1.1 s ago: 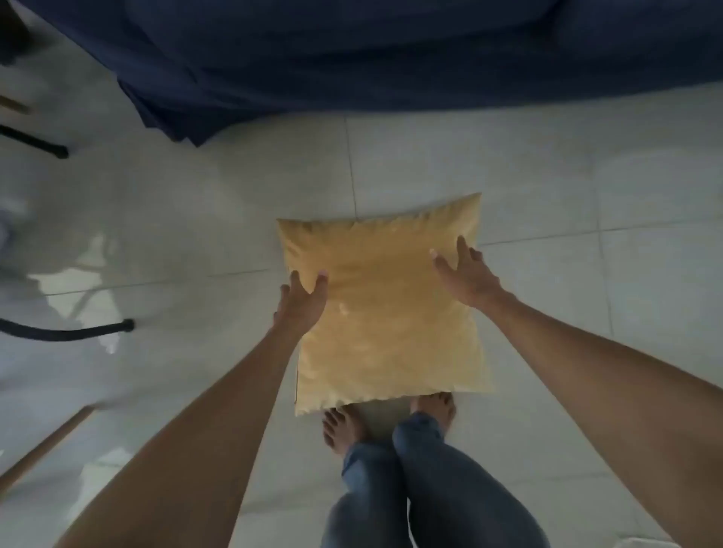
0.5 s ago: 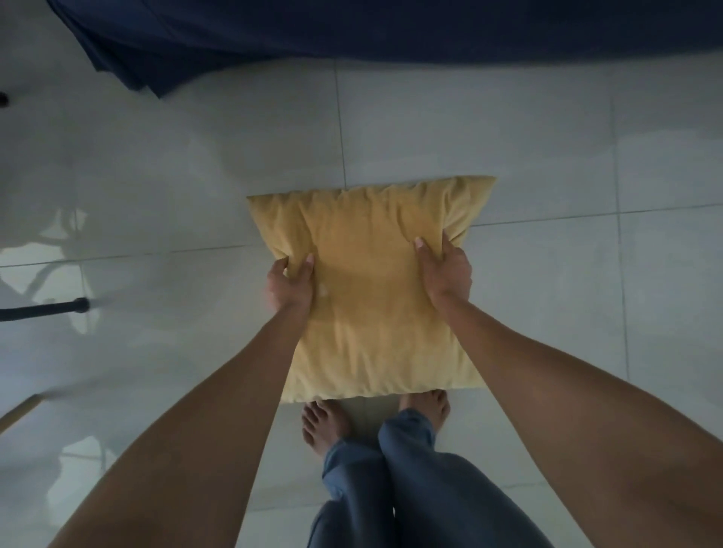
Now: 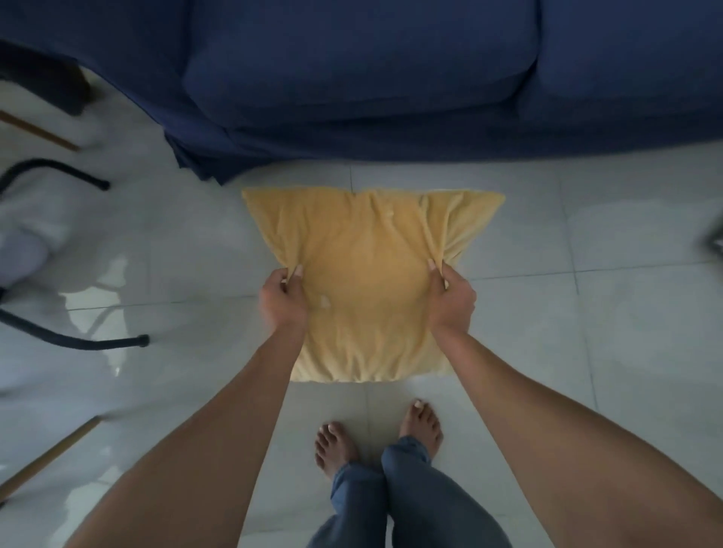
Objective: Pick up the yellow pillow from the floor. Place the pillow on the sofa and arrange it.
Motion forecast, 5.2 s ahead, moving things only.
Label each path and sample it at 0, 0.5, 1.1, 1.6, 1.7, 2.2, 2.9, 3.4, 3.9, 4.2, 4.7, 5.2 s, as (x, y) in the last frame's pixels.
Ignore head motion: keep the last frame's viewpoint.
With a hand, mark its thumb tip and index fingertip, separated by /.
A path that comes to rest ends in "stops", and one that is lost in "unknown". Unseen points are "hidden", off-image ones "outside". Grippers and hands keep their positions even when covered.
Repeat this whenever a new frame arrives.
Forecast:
yellow pillow: (368, 285) (403, 60) hidden hidden hidden outside outside outside outside outside outside outside
left hand: (296, 267)/(297, 279) outside/(173, 46) unknown
right hand: (436, 263)/(425, 274) outside/(566, 23) unknown

